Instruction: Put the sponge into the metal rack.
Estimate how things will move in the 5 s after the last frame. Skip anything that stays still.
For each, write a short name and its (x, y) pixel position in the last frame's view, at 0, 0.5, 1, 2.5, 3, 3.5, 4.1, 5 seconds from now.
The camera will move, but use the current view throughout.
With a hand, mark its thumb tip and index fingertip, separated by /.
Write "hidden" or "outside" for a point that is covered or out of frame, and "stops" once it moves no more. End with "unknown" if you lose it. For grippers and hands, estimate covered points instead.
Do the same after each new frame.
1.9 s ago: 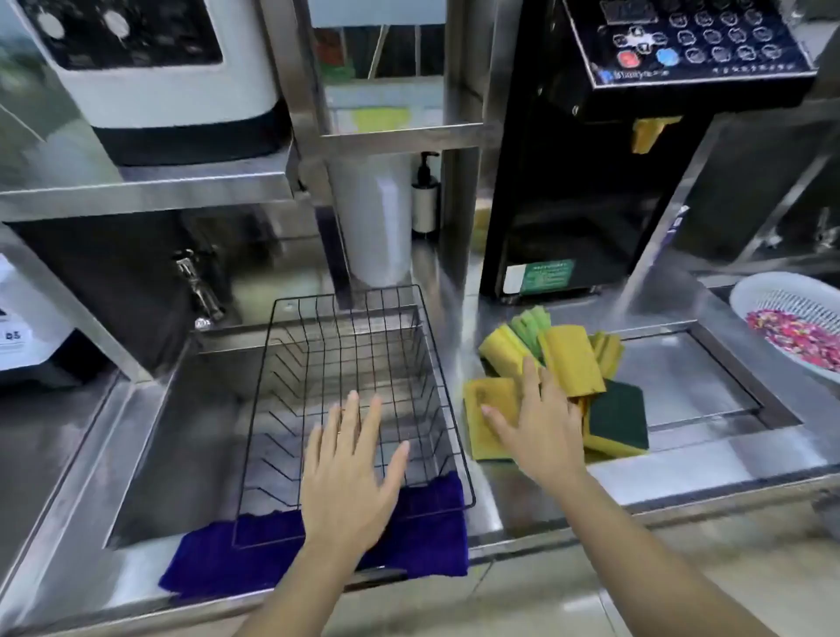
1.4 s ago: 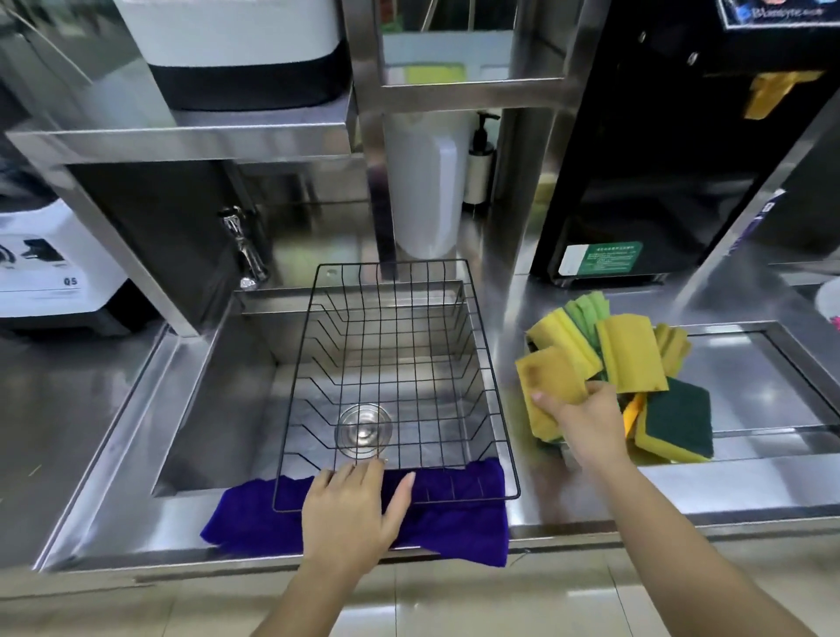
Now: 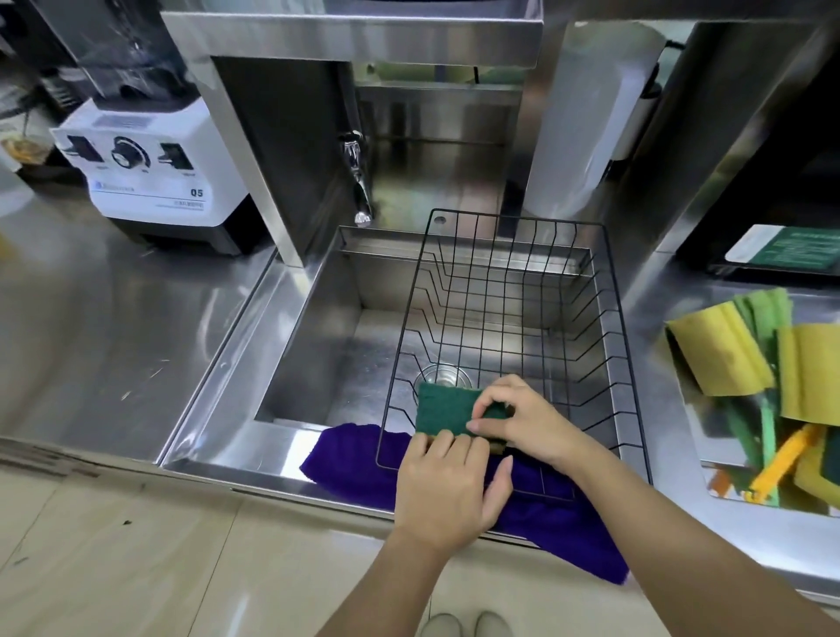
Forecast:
yellow sponge with dark green pad: (823, 466) (823, 466) (828, 457) (483, 338) (465, 359) stops
yellow sponge with green scouring pad: (811, 373) (811, 373) (811, 373) (811, 373) (811, 373) (811, 373) (730, 484) (530, 281)
left hand: (501, 444)/(470, 454) (544, 458)/(506, 460) (642, 479)/(590, 471) (531, 446)/(493, 456) (531, 448)/(494, 458) (527, 445)/(493, 458) (604, 473)/(557, 467) (530, 450)/(490, 451)
right hand: (466, 429)/(472, 422) (514, 406)/(507, 385) outside (493, 324)/(490, 313) (469, 343)/(475, 334) (569, 317)/(585, 287) (716, 431)/(808, 440) (549, 269)/(547, 281)

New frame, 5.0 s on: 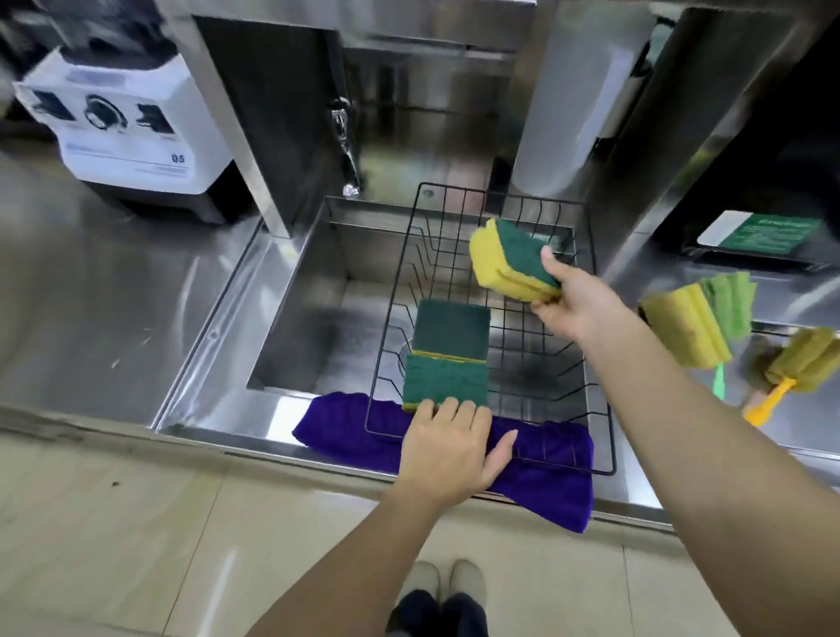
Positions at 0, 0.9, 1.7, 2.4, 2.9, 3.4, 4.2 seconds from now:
yellow sponge with green scouring pad: (513, 260) (456, 287) stops
yellow sponge with green scouring pad: (685, 326) (685, 326) (675, 306) (685, 314) (614, 290) (519, 250) (465, 250)
left hand: (506, 418)/(470, 419) (504, 419)/(472, 428) (544, 436)/(497, 434) (566, 439)/(517, 437) (521, 413)/(472, 420) (499, 417)/(463, 421) (495, 421)/(465, 430)
right hand: (531, 250)/(529, 260) (467, 297)/(479, 295) (660, 317)/(699, 298) (676, 346)/(712, 336) (629, 289)/(652, 299) (528, 255)/(546, 260) (481, 253)/(505, 252)

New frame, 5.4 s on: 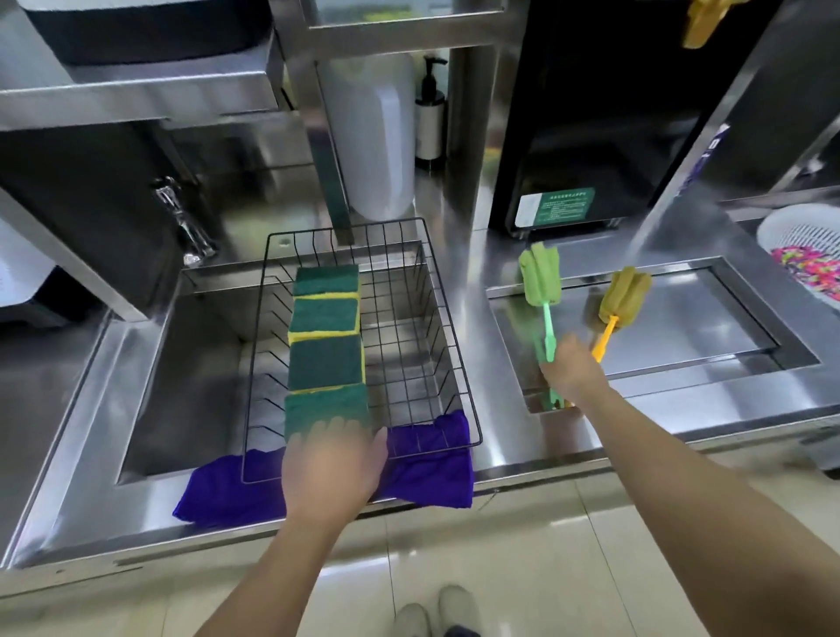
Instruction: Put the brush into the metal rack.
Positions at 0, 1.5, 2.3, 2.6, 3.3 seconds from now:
green sponge brush: (547, 319) (380, 339) stops
yellow sponge brush with orange handle: (612, 323) (612, 323) (608, 333) (605, 333) (427, 276)
left hand: (377, 424)/(347, 446) (399, 425)/(369, 442) (457, 439)/(420, 442) (458, 439)/(421, 441) (411, 423)/(379, 437)
right hand: (547, 363)/(560, 350) (377, 384)/(389, 381) (593, 354)/(615, 350) (582, 363)/(580, 366) (412, 332)/(420, 327)

